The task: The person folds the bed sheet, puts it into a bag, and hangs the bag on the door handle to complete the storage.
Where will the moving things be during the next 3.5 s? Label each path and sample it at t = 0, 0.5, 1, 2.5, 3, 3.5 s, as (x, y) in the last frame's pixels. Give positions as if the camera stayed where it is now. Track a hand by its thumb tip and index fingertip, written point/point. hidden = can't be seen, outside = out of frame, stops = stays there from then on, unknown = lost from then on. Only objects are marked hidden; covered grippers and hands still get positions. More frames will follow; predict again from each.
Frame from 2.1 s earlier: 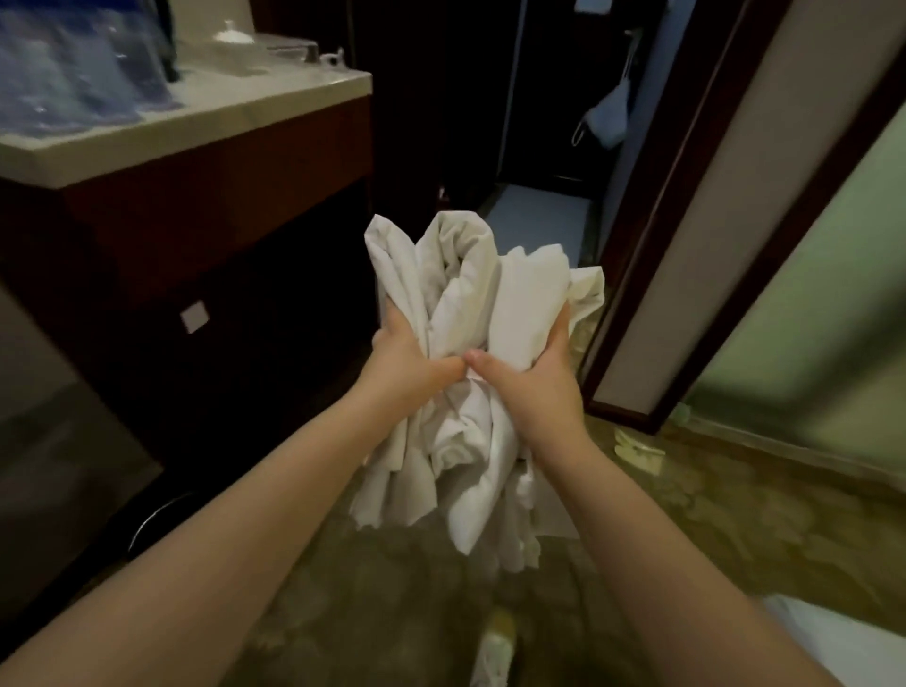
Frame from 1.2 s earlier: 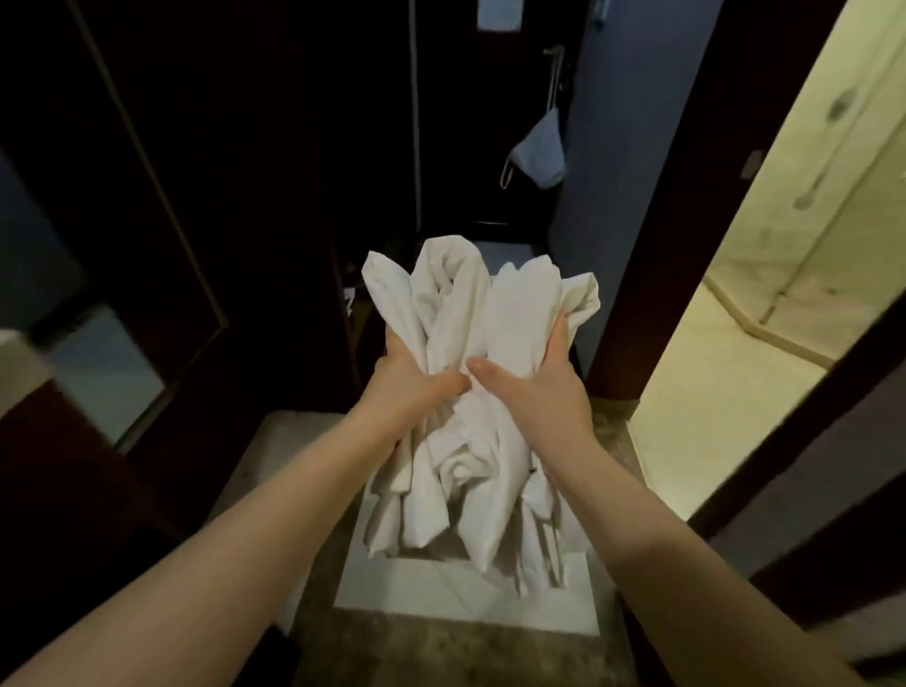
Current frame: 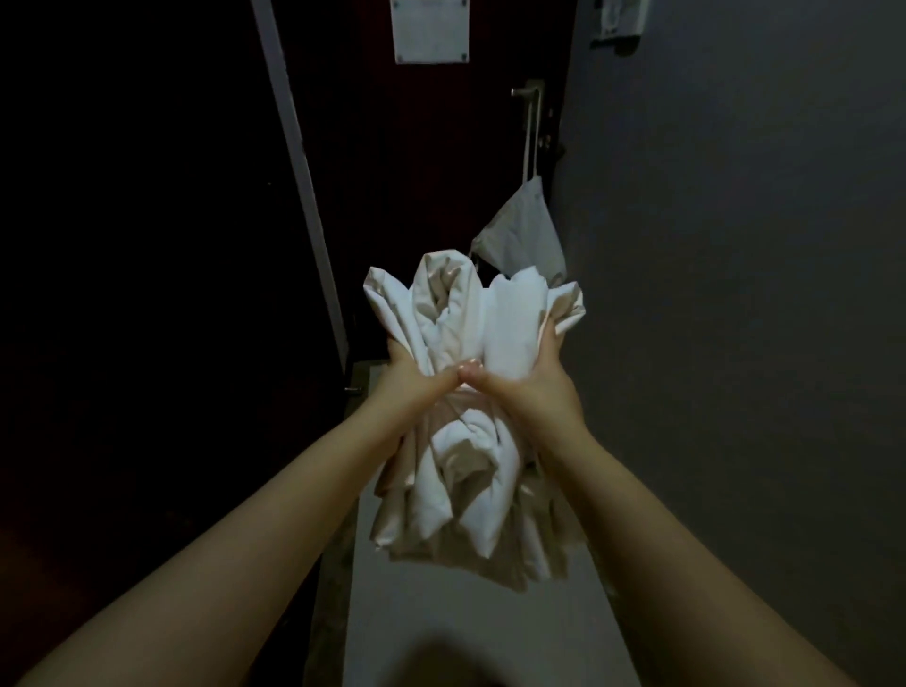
white bed sheet: (474, 411) (456, 238) (468, 176) (434, 181) (446, 189) (488, 217)
white cloth tote bag: (521, 241) (521, 241) hidden hidden hidden (518, 213)
left hand: (478, 354)/(403, 322) (446, 179)/(440, 196) (451, 137)/(458, 137) (439, 158)/(444, 155) (450, 156)/(452, 158) (478, 174)/(481, 183)
right hand: (459, 364)/(544, 301) (436, 221)/(497, 190) (479, 162)/(505, 144) (429, 138)/(472, 168) (450, 171)/(480, 183) (504, 202)/(511, 216)

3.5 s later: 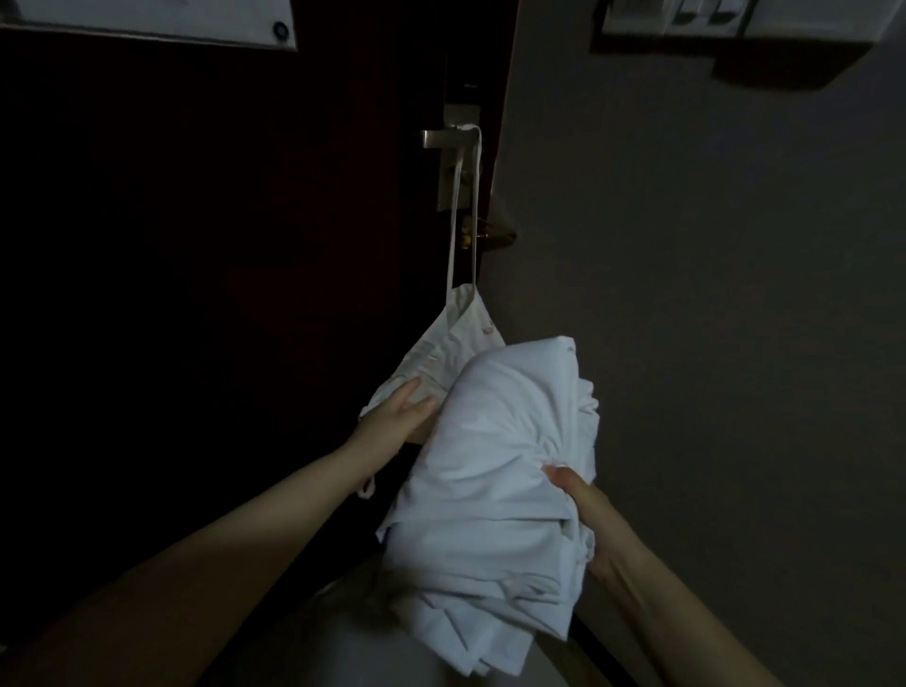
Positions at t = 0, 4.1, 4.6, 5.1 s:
white bed sheet: (493, 496) hidden hidden (386, 471)
white cloth tote bag: (446, 354) (441, 384) (411, 398) (385, 410)
left hand: (446, 399)/(423, 379) (238, 468)/(219, 400) unknown

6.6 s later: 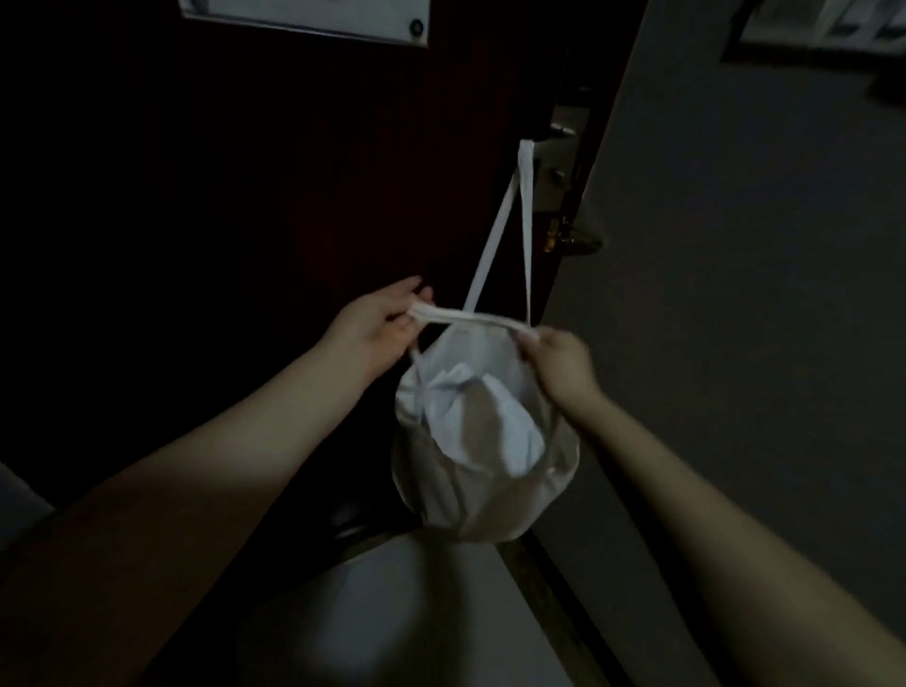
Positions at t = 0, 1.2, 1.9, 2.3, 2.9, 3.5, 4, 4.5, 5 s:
white bed sheet: (478, 421) (524, 344) (531, 298) (525, 319) (483, 310) (556, 271) (584, 367) (598, 476) (588, 453)
white cloth tote bag: (484, 446) (520, 350) (530, 318) (533, 342) (484, 319) (563, 283) (592, 387) (599, 497) (598, 471)
left hand: (416, 302)/(429, 280) (483, 229)/(491, 234) (499, 158)/(489, 107) (461, 195)/(452, 133) (466, 141)/(484, 85) (537, 97)/(572, 26) (509, 178)/(504, 144) (507, 273)/(535, 298) (612, 213)/(629, 252)
right hand: (498, 328)/(501, 360) (524, 168)/(521, 170) (538, 90)/(527, 93) (508, 122)/(503, 132) (519, 122)/(503, 113) (523, 118)/(510, 113) (555, 152)/(550, 130) (626, 183)/(619, 166) (609, 80)/(579, 97)

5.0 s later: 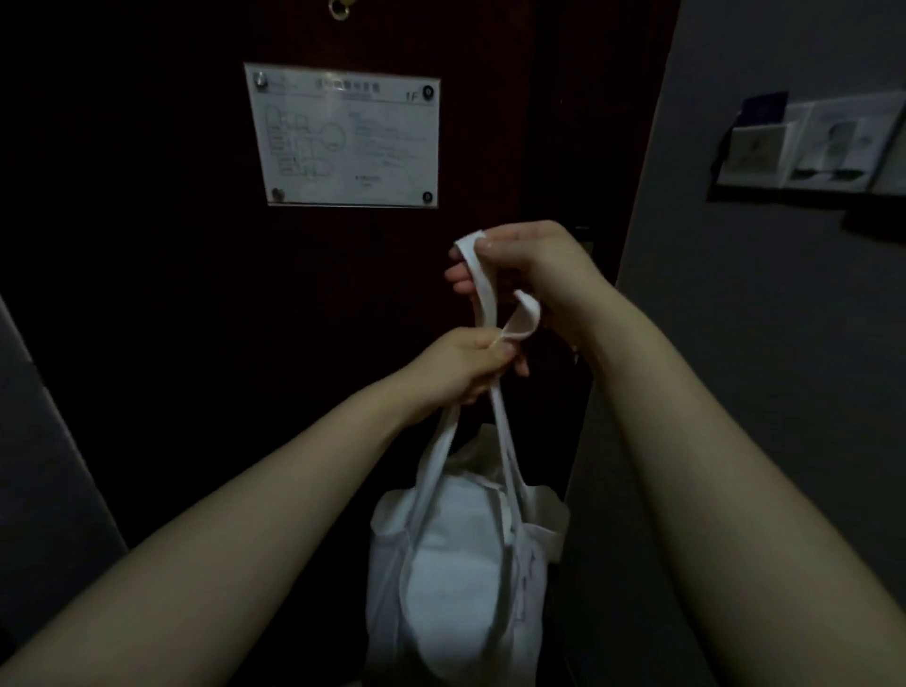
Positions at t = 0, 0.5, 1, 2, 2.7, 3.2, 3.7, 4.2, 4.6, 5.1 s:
white bed sheet: (456, 559) (550, 502) (597, 465) (517, 374) (527, 388) (538, 396) (550, 395) (503, 351) (497, 328) (517, 353)
white cloth tote bag: (462, 581) (542, 505) (596, 470) (515, 381) (538, 391) (546, 400) (550, 417) (505, 363) (500, 355) (520, 395)
left hand: (514, 337)/(524, 371) (559, 316)/(562, 345) (593, 267)/(599, 287) (533, 222)/(552, 207) (535, 242)/(539, 246) (540, 229)/(547, 234) (524, 215)/(533, 228) (497, 178)/(516, 188) (487, 185)/(508, 191) (494, 228)/(515, 232)
right hand: (475, 243)/(451, 255) (572, 300)/(562, 277) (592, 239)/(597, 238) (519, 225)/(509, 232) (535, 242)/(520, 273) (526, 269)/(553, 224) (547, 232)/(552, 243) (526, 177)/(545, 195) (507, 198)/(533, 212) (531, 241)/(545, 255)

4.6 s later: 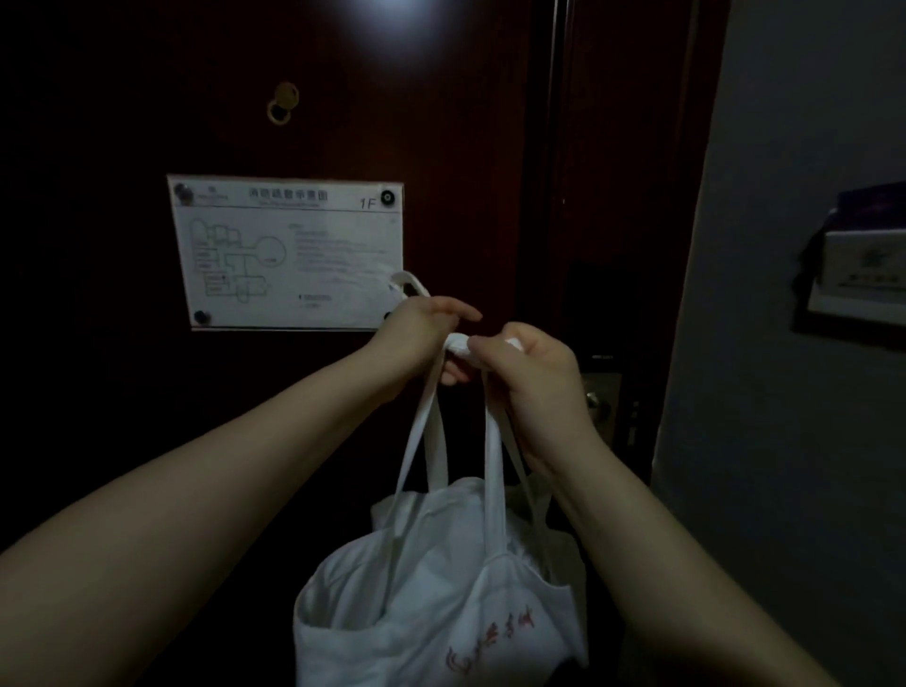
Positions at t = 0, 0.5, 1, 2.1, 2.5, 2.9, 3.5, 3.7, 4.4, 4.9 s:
white bed sheet: (446, 545) (483, 583) (485, 605) hidden hidden hidden hidden hidden hidden hidden
white cloth tote bag: (443, 602) (481, 678) outside outside outside outside outside outside outside outside
left hand: (452, 311)/(482, 318) (465, 367)/(496, 371) (452, 409)/(478, 395) (385, 416)/(411, 425) (350, 418)/(375, 413) (372, 442)/(383, 425) (471, 483)/(488, 473) (546, 517)/(548, 522) (513, 497)/(527, 495) (449, 503)/(461, 504)
right hand: (463, 340)/(494, 368) (501, 403)/(523, 429) (526, 501)/(561, 532) (634, 482)/(650, 499) (641, 478)/(640, 479) (564, 544)/(601, 510) (526, 542)/(552, 475) (566, 483)/(570, 443) (545, 495)/(519, 492) (563, 489)/(564, 520)

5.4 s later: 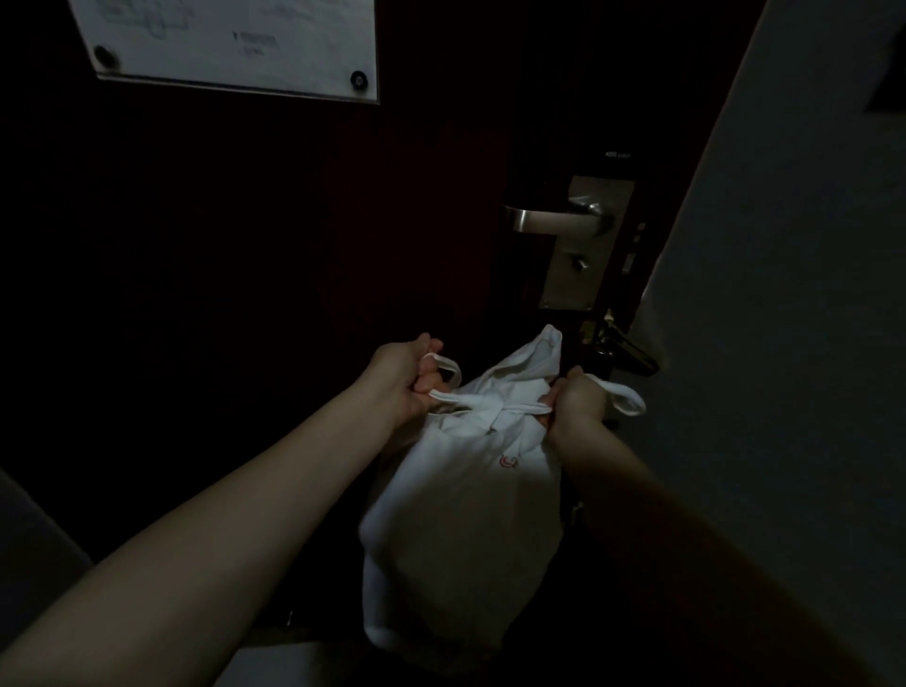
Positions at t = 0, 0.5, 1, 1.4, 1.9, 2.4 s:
white cloth tote bag: (464, 513) (434, 487) (402, 438) (409, 413) (442, 396) (449, 383)
left hand: (429, 342)/(438, 350) (380, 291)/(396, 279) (402, 128)/(409, 114) (469, 170)/(466, 173) (463, 218)/(474, 251) (512, 180)/(502, 200)
right hand: (520, 374)/(554, 375) (531, 310)/(497, 324) (496, 182)/(509, 181) (432, 183)/(453, 172) (445, 202)/(466, 184) (519, 165)/(530, 137)

